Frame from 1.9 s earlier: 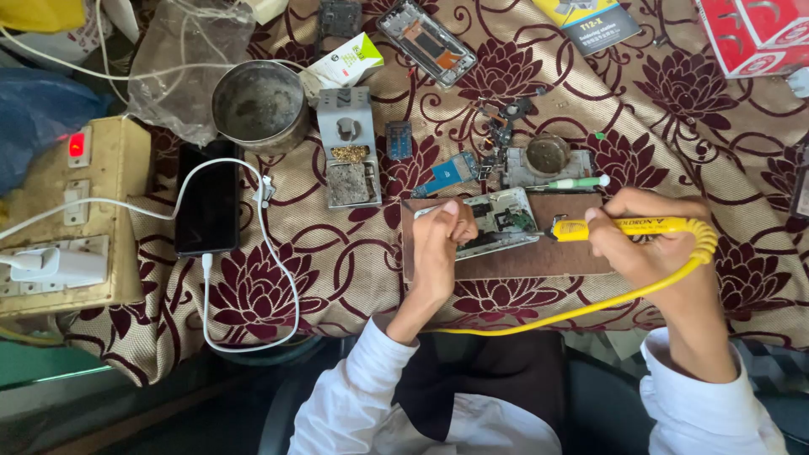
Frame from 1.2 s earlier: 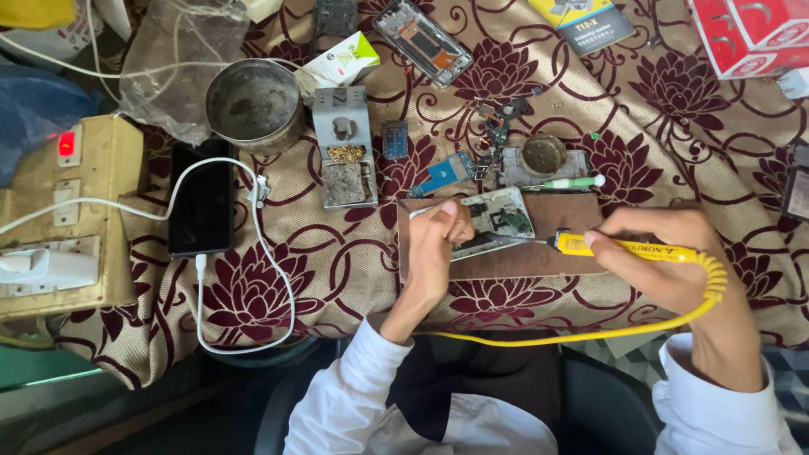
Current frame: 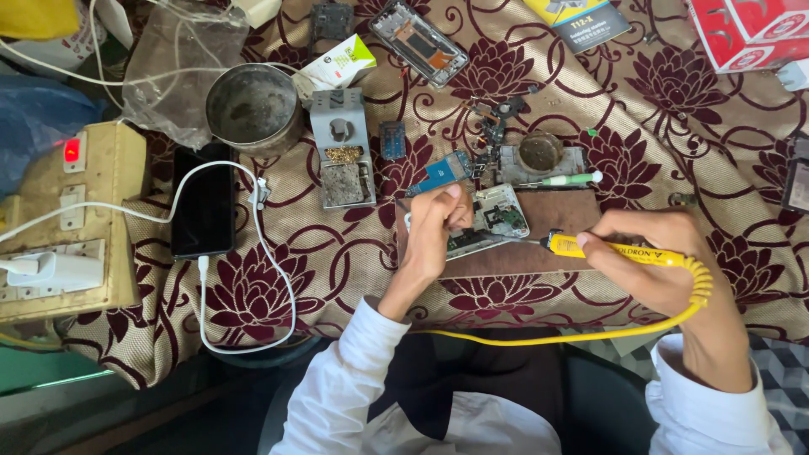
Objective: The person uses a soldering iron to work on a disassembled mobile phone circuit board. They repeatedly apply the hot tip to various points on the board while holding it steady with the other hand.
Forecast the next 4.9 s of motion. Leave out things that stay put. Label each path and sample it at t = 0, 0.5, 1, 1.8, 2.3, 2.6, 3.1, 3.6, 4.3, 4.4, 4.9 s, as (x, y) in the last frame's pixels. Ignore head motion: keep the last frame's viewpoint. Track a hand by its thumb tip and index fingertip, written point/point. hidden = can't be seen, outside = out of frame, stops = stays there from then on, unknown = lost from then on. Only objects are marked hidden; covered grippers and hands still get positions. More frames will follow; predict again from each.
yellow soldering iron: (599, 249) (600, 245) (606, 241) (605, 239) (615, 269) (609, 270) (607, 269) (605, 270) (610, 256) (609, 260) (613, 253)
left hand: (451, 190)/(443, 219) (461, 188)/(450, 216) stops
right hand: (588, 246)/(597, 256) (590, 243)/(598, 254) (598, 233)/(604, 252) (601, 237)/(600, 245) (616, 261)/(611, 264) (609, 262)/(604, 267) (606, 268)/(602, 262) (604, 269)/(598, 261) (606, 253)/(606, 266) (605, 261)/(600, 259) (608, 244)/(610, 265)

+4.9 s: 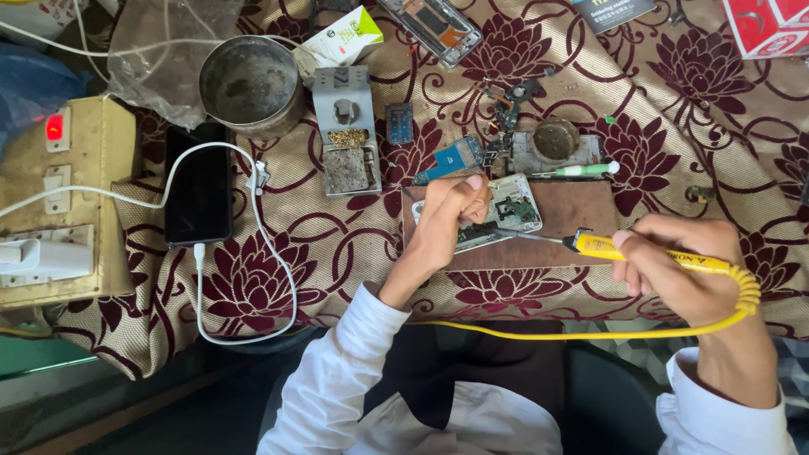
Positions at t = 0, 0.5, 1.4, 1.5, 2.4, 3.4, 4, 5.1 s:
yellow soldering iron: (627, 252) (623, 258) (620, 276) (616, 276) (616, 276) (616, 271) (615, 266) (621, 260)
right hand: (622, 241)/(623, 263) (621, 259)/(614, 250) (615, 274)/(613, 266) (612, 277)/(609, 265) (609, 278)/(605, 264) (612, 272)/(607, 267) (611, 266)/(604, 262) (614, 257)/(608, 258)

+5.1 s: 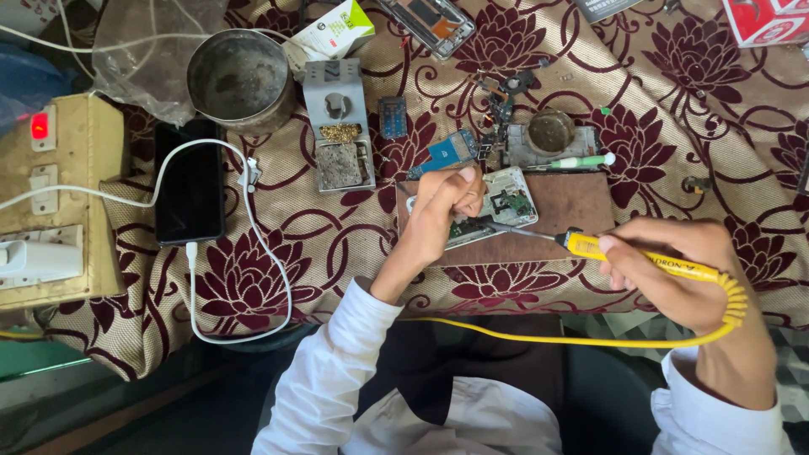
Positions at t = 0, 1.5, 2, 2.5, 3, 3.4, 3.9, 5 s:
yellow soldering iron: (617, 253) (607, 275) (601, 277) (607, 275) (613, 280) (609, 277) (594, 280) (587, 279)
left hand: (466, 171)/(451, 203) (467, 170)/(451, 201) (442, 183)/(430, 216) (446, 199)/(438, 226) (445, 195)/(439, 224) (443, 194)/(433, 225) (443, 194)/(436, 223) (459, 177)/(446, 209)
right hand: (611, 250)/(604, 251) (603, 278)/(597, 261) (594, 278)/(588, 260) (601, 276)/(598, 255) (608, 279)/(607, 259) (604, 275)/(600, 259) (588, 280)/(584, 257) (576, 274)/(577, 256)

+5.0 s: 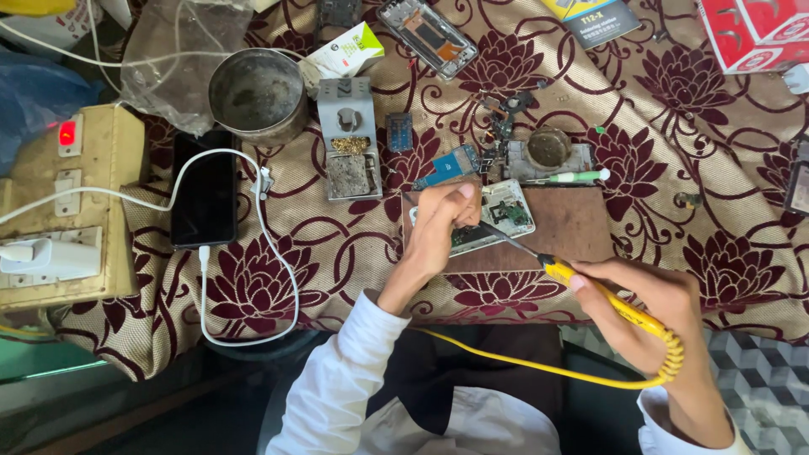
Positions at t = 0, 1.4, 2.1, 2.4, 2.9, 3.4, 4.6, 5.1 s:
yellow soldering iron: (590, 287) (593, 272) (593, 271) (590, 272) (586, 268) (594, 258) (595, 255) (582, 272)
left hand: (466, 187)/(453, 218) (435, 198)/(428, 229) (469, 188)/(452, 215) (469, 183)/(452, 211) (471, 184)/(456, 214) stops
right hand: (579, 282)/(580, 265) (588, 271)/(581, 272) (586, 268)/(581, 265) (585, 269)/(578, 266) (572, 270)/(570, 263) (589, 257)/(593, 274) (586, 253)/(588, 266) (569, 277)/(563, 263)

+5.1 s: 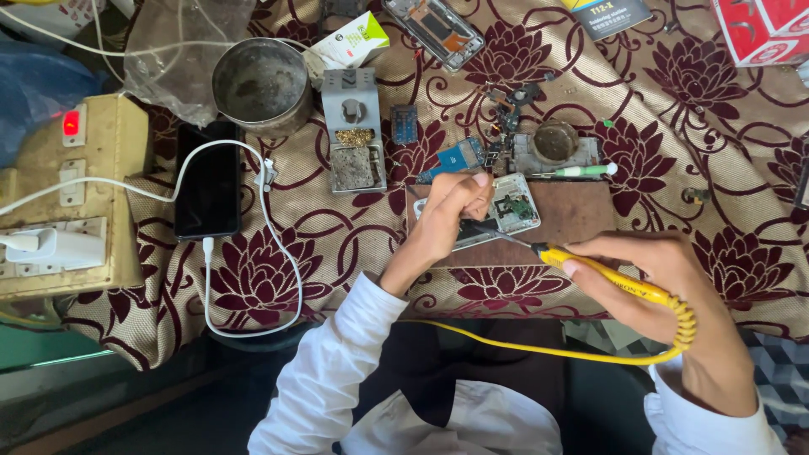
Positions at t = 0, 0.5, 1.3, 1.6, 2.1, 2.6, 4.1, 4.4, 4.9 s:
yellow soldering iron: (587, 268) (605, 269) (586, 260) (581, 278) (582, 287) (578, 285) (588, 265) (595, 246) (594, 233)
left hand: (479, 176)/(464, 208) (480, 177)/(464, 208) (483, 177)/(467, 208) (483, 177)/(467, 207) (442, 195)/(432, 229) (450, 209)/(441, 239) (446, 204)/(441, 231) (448, 200)/(441, 227) (450, 198)/(441, 226)
right hand: (573, 274)/(567, 260) (603, 268)/(594, 263) (579, 255)/(583, 269) (569, 279)/(564, 263) (566, 287)/(564, 273) (563, 287)/(561, 273) (579, 261)/(576, 257) (588, 244)/(582, 243) (585, 231)/(583, 235)

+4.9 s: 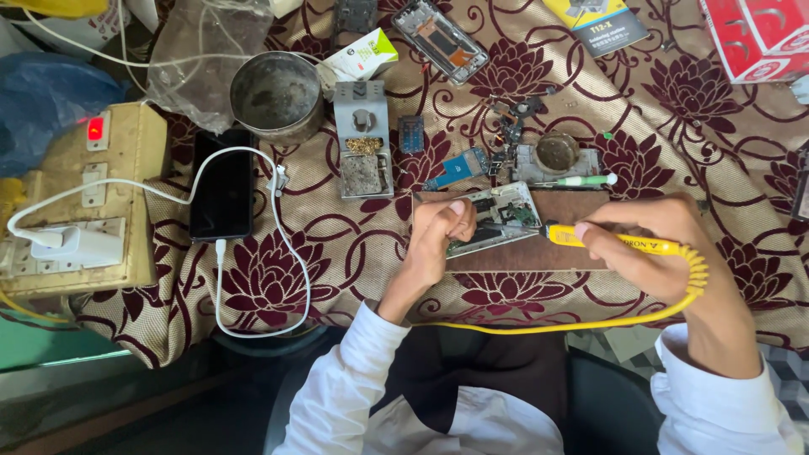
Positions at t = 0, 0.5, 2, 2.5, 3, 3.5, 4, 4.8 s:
yellow soldering iron: (598, 239) (599, 235) (595, 243) (590, 291) (595, 286) (609, 281) stops
left hand: (456, 203)/(447, 230) (460, 204)/(451, 231) (460, 200)/(448, 229) (444, 201)/(439, 229) (462, 200)/(456, 231) (491, 174)/(479, 203) (468, 195)/(457, 224) (465, 199)/(455, 226)
right hand: (588, 238)/(587, 242) (587, 232)/(587, 233) (587, 241)/(582, 246) (583, 290)/(576, 281) (583, 282)/(581, 269) (599, 277)/(597, 260) (600, 272)/(601, 261) (594, 275)/(592, 262)

